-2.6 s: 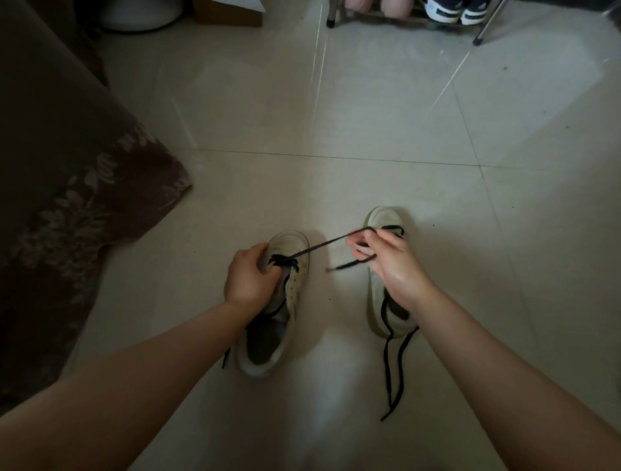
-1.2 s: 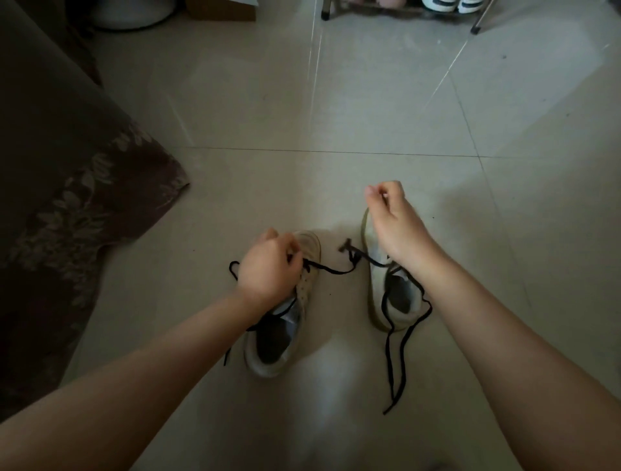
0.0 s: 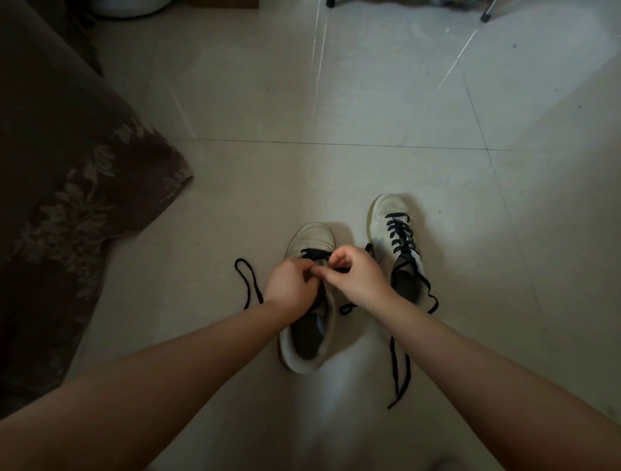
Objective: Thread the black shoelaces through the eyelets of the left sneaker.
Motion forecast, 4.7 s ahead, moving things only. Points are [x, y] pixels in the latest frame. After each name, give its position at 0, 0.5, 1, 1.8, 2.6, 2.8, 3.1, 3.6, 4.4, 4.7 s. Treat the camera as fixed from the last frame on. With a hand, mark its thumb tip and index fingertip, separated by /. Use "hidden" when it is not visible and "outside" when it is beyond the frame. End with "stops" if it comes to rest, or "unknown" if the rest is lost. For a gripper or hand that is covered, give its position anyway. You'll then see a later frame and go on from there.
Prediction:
white sneaker: [310, 303] [320, 293] [319, 297] [321, 295] [319, 296] stops
black shoelace: [317, 256] [308, 266] [328, 254] [326, 257] [311, 259] [296, 268] [301, 294] [313, 259] [319, 254] [319, 254]
left hand: [314, 273]/[319, 273] [207, 256]/[204, 250] [326, 258]/[322, 252] [305, 258]/[302, 252] [229, 234]/[232, 246] [277, 244]/[257, 250] [280, 307]/[283, 318] [266, 221]/[268, 238] [309, 260]/[319, 269] [300, 263]/[305, 263]
right hand: [313, 267]/[329, 263] [331, 263]/[338, 253] [329, 265]/[336, 254] [331, 267]/[351, 230] [335, 266]/[332, 246] [305, 273]/[301, 255] [318, 269]/[315, 278] [311, 312]/[319, 308] [361, 170]/[340, 188] [358, 180]/[338, 190]

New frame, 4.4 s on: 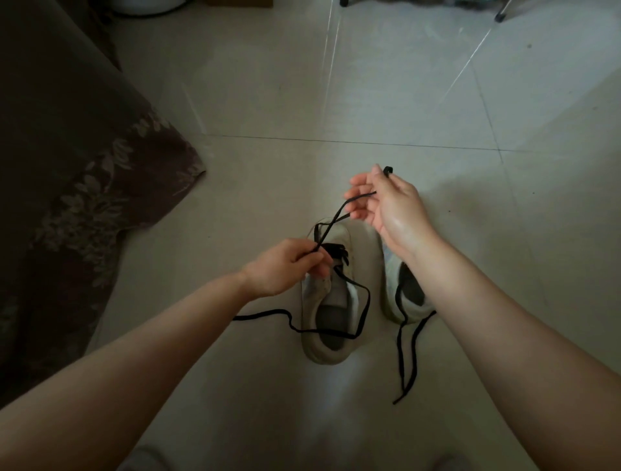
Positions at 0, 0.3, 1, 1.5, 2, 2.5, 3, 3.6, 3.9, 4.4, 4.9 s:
white sneaker: [329, 292] [329, 292] [326, 291] [326, 291] [327, 292] [323, 288] [326, 291] [324, 287] [324, 285] [322, 287] [319, 261]
left hand: [319, 255]/[328, 264] [310, 258]/[314, 259] [319, 253]/[316, 250] [316, 256]/[314, 253] [324, 257]/[316, 259] [314, 257]/[308, 259] [316, 256]/[309, 253] [311, 257]/[306, 249] [309, 255]/[309, 248] [313, 255]/[305, 255] [369, 298]/[332, 297]
right hand: [373, 167]/[352, 183] [370, 176]/[350, 186] [328, 265]/[325, 263] [326, 263]/[323, 259] [322, 262]/[319, 264] [368, 224]/[366, 236] [394, 209]/[390, 217] [436, 200]/[435, 213] [454, 199]/[461, 217] [433, 204]/[439, 218] [379, 222]/[378, 230]

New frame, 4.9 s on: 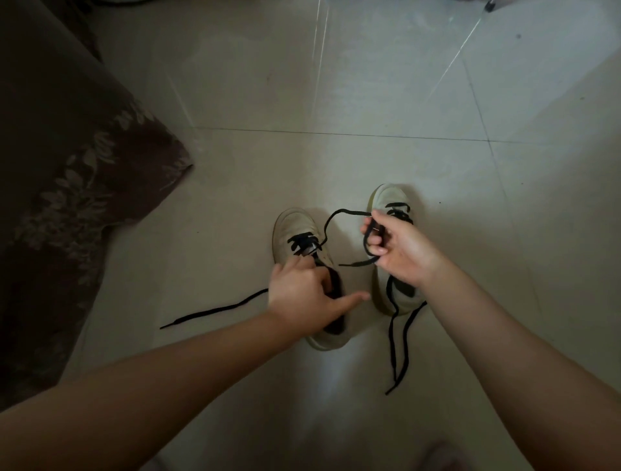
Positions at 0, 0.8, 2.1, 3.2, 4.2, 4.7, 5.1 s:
white sneaker: [309, 254] [309, 254] [316, 282] [317, 272] [314, 273] [315, 273] [330, 264]
black shoelace: [315, 247] [339, 251] [310, 241] [311, 238] [314, 238] [316, 239] [329, 234]
left hand: [359, 290]/[323, 290] [336, 261]/[332, 252] [321, 260]/[322, 262] [216, 244]/[220, 257] [291, 234]/[288, 230] [288, 258]/[285, 241] [246, 243]/[263, 245]
right hand: [368, 214]/[367, 222] [349, 210]/[348, 210] [327, 249]/[335, 245] [334, 245]/[342, 245] [333, 254]/[340, 255] [329, 254]/[338, 260] [349, 247]/[357, 253]

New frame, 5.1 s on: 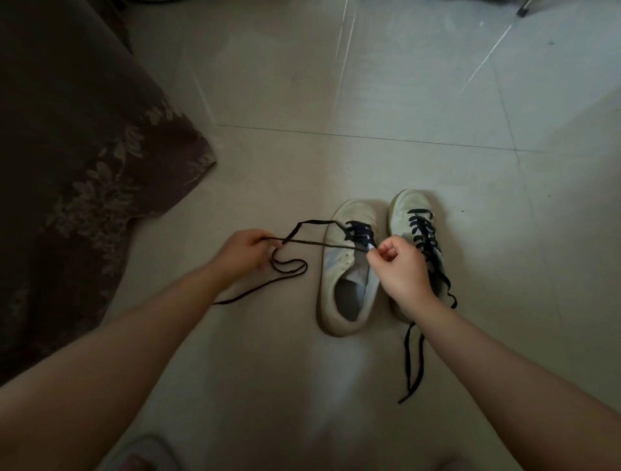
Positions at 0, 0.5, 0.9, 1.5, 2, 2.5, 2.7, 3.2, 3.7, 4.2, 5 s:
white sneaker: [349, 268] [336, 280] [340, 260] [351, 268] [349, 267] [348, 267] [347, 268] stops
black shoelace: [349, 238] [327, 272] [356, 233] [354, 231] [352, 231] [351, 230] [349, 230] [345, 233] [344, 237] [343, 239] [347, 247]
left hand: [267, 242]/[283, 245] [294, 263]/[299, 296] [255, 288]/[249, 262] [323, 223]/[323, 220] [330, 244]/[335, 236] [335, 238]/[329, 242] [330, 236]/[327, 237] [333, 244]/[331, 243] [338, 247]/[328, 250] [333, 244]/[324, 241] [333, 245]/[322, 237]
right hand: [369, 252]/[377, 258] [329, 265]/[324, 262] [341, 281]/[349, 295] [358, 238]/[363, 244] [355, 250]/[350, 240] [350, 248]/[347, 239] [348, 248]/[344, 240] [343, 250]/[339, 246] [365, 243]/[364, 246] [384, 243]/[390, 261] [402, 275]/[413, 267]

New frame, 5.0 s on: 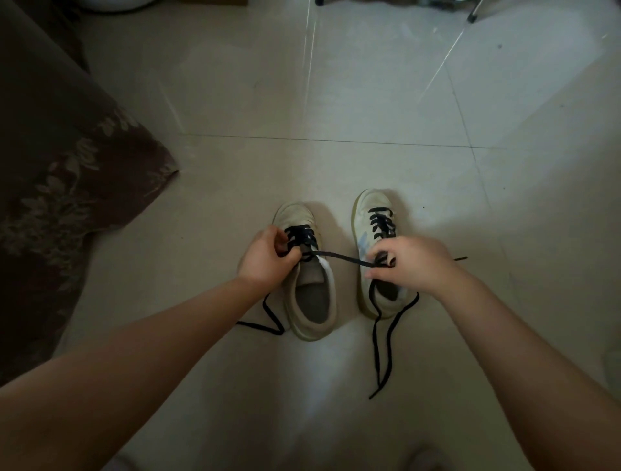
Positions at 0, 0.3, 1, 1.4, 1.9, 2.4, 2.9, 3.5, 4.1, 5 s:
white sneaker: [307, 272] [307, 272] [300, 268] [298, 267] [298, 267] [298, 267] [299, 267] [311, 283] [314, 284] [310, 289]
black shoelace: [309, 249] [308, 241] [302, 236] [301, 245] [291, 235] [296, 234] [296, 234] [309, 245] [312, 252] [313, 254]
left hand: [297, 247]/[286, 240] [296, 246]/[287, 239] [293, 235]/[289, 233] [325, 203]/[304, 224] [273, 207]/[274, 217] [294, 229]/[291, 249] [286, 219]/[286, 227] [298, 236]/[296, 247] [302, 257]/[304, 259] [312, 259]/[314, 261]
right hand: [362, 272]/[374, 264] [372, 214]/[356, 228] [386, 172]/[374, 192] [316, 223]/[310, 226] [297, 230]/[297, 233] [304, 233]/[304, 235] [317, 298]/[309, 260] [327, 271]/[323, 257] [333, 276]/[323, 263] [323, 266]/[331, 271]

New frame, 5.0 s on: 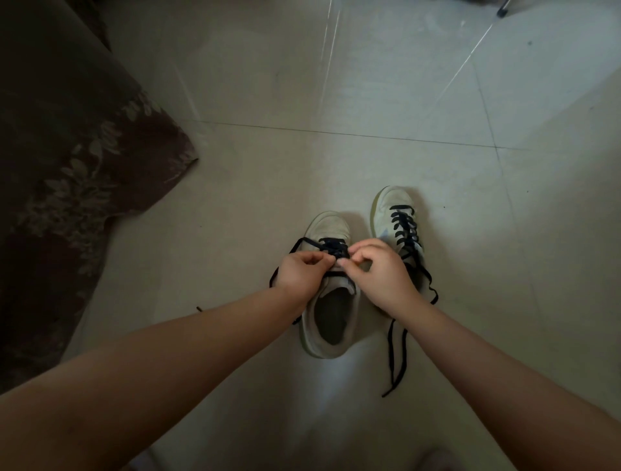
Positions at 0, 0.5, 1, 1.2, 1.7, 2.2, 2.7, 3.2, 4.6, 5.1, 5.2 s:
black shoelace: [333, 249] [331, 249] [332, 250] [331, 250] [331, 252] [335, 259] [370, 223] [366, 238] [345, 270] [341, 257] [338, 255]
left hand: [331, 254]/[333, 256] [331, 256]/[334, 258] [332, 257]/[332, 260] [331, 255]/[330, 257] [334, 260]/[333, 265] [346, 260]/[334, 251] [365, 231]/[355, 242] [369, 247]/[372, 243] [359, 235]/[353, 247] [298, 220]/[283, 244] [323, 223]/[311, 247]
right hand: [343, 261]/[351, 266] [339, 274]/[342, 269] [342, 269]/[346, 269] [342, 264]/[343, 268] [340, 264]/[340, 265] [388, 205]/[383, 215] [413, 195]/[386, 202] [368, 231]/[371, 247] [336, 254]/[336, 245] [390, 202]/[387, 217] [344, 236]/[356, 197]

